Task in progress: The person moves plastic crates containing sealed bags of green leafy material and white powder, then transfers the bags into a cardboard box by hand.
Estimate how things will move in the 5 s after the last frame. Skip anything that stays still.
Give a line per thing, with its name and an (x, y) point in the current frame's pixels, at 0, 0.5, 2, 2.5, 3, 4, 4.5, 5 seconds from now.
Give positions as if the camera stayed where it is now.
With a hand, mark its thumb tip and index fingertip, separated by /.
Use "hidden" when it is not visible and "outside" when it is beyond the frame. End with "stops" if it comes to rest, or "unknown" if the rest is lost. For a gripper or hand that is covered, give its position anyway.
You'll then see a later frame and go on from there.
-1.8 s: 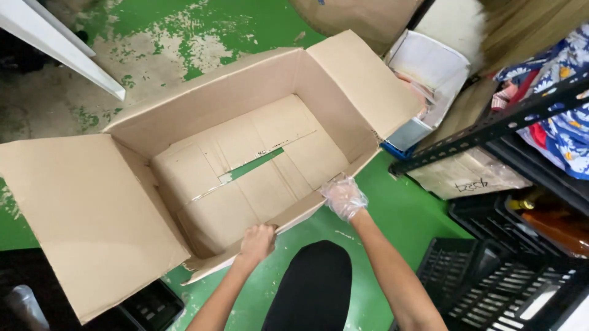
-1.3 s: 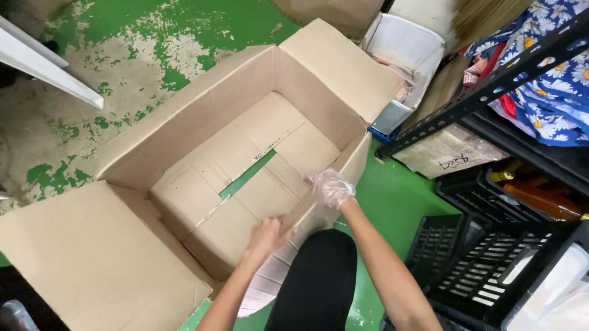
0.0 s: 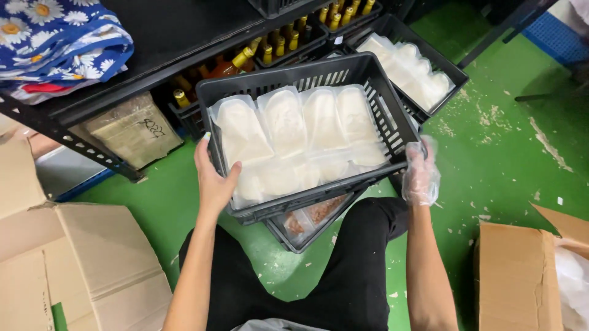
black slotted plastic crate: (308, 138) (310, 141) outside outside outside outside outside (17, 299)
batch of white powder pouches: (296, 143) (299, 147) outside outside outside outside outside outside
left hand: (241, 167)/(210, 138) (253, 226)/(220, 176) outside outside outside outside outside outside
right hand: (403, 147)/(425, 135) (401, 166)/(410, 154) outside outside outside outside outside (61, 37)/(85, 37)

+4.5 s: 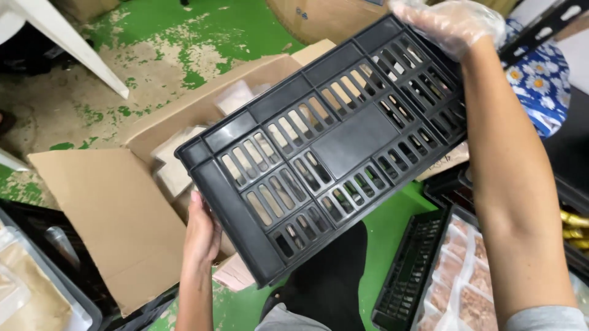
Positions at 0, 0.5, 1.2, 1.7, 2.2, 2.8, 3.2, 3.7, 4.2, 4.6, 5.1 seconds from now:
black slotted plastic crate: (331, 152) (406, 174) (354, 154) (316, 119) (324, 123) (406, 141) (457, 196) (529, 290) (562, 326) outside outside
left hand: (193, 193)/(221, 184) (274, 171)/(289, 165) (234, 213)/(230, 201) (313, 241)/(321, 225) (323, 242)/(331, 226) (272, 216)/(305, 204) (291, 245)/(303, 216) (364, 285)/(379, 233) (411, 308)/(422, 262) (441, 330)/(457, 279) outside/(456, 285)
right hand: (452, 4)/(417, 3) outside (433, 17)/(453, 46) (158, 48)/outside (158, 68)/(219, 13) outside/(588, 32) outside outside outside outside outside

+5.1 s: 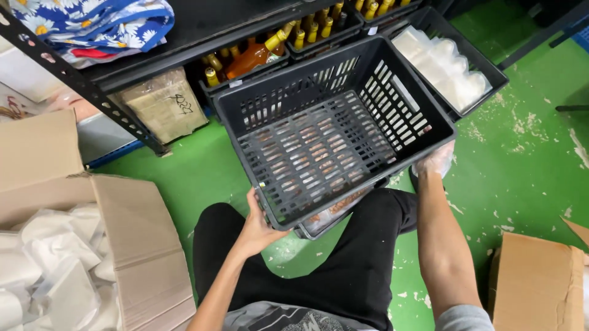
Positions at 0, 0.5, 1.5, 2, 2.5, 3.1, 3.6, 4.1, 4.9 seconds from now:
black slotted plastic crate: (327, 138) (324, 137) (315, 134) (316, 131) (326, 126) (374, 135) (427, 103) (440, 83) (535, 107)
left hand: (296, 230)/(263, 180) (259, 155)/(214, 123) (255, 144)/(222, 112) (247, 151)/(213, 125) (247, 159)/(211, 138) (253, 180)/(182, 145) (322, 140)/(241, 97) (359, 95)/(295, 66) (524, 206)/(483, 217)
right hand: (446, 115)/(434, 118) (440, 103)/(445, 103) (423, 112)/(428, 113) (429, 108)/(432, 109) (446, 80)/(448, 83) (535, 55)/(534, 74) outside/(577, 36) outside/(570, 46) outside/(583, 3)

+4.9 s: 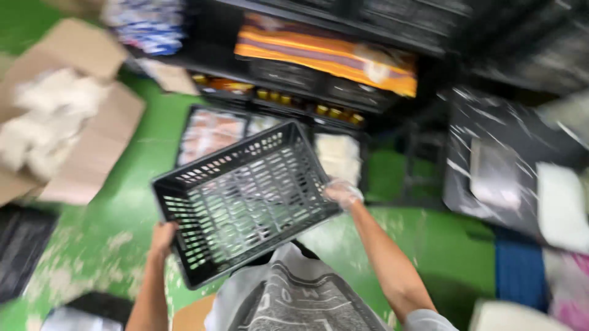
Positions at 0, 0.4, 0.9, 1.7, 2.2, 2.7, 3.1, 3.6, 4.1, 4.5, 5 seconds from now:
black slotted plastic crate: (247, 202) (245, 214) (296, 245) (347, 314) (349, 314) (348, 313) (350, 309) (353, 308) (353, 308) (352, 303) (349, 275)
left hand: (180, 220)/(175, 215) (199, 264)/(193, 259) (270, 306)/(263, 302) outside outside outside outside outside outside outside (317, 315)/(299, 315)
right hand: (315, 191)/(317, 184) (313, 166)/(309, 158) (339, 176)/(331, 171) (376, 234)/(368, 226) (387, 238)/(384, 231) (383, 239)/(380, 229) (385, 235)/(381, 219) (390, 236)/(386, 219) (392, 238)/(388, 219) (392, 231)/(390, 217) (397, 211)/(396, 204)

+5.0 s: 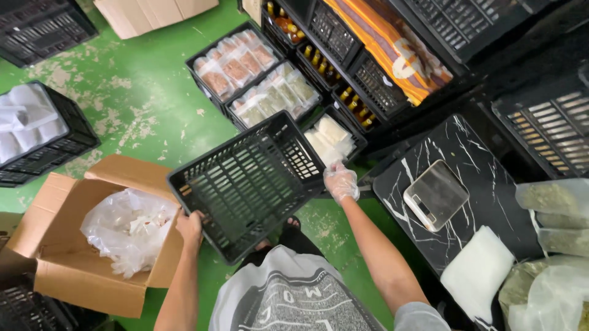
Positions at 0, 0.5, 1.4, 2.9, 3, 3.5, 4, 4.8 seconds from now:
black slotted plastic crate: (248, 186) (263, 164) (265, 122) (264, 128) stops
left hand: (203, 214)/(190, 207) (231, 197)/(214, 196) (267, 161)/(260, 160) (289, 177)/(290, 178) (287, 176)/(288, 178) (279, 175)/(281, 177) (265, 168)/(265, 168) (224, 158)/(219, 158)
right hand: (327, 170)/(332, 171) (342, 167)/(343, 171) (343, 161)/(346, 161) (340, 183)/(350, 174) (337, 186)/(347, 177) (348, 167)/(344, 172) (321, 172)/(323, 176) (282, 152)/(290, 160)

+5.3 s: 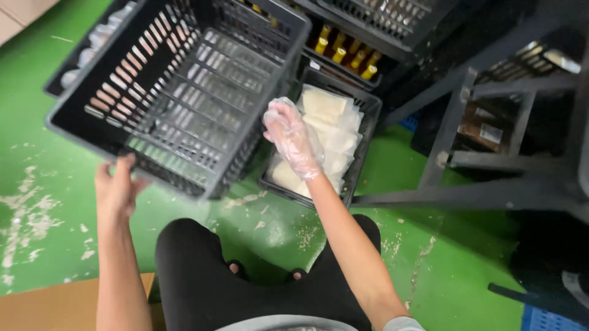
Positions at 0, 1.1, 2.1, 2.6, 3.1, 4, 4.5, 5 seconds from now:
clear zip pouch of white powder: (296, 179) (296, 179) (286, 189) (283, 198) (481, 94) hidden hidden hidden
left hand: (134, 157)/(124, 163) (268, 182)/(268, 174) (282, 166)/(280, 157) (282, 160)/(284, 158) (349, 67)/(354, 57) outside unknown
right hand: (272, 118)/(272, 112) (323, 146)/(327, 146) (290, 163)/(291, 162) (291, 171)/(292, 157) (371, 123)/(373, 115) outside unknown

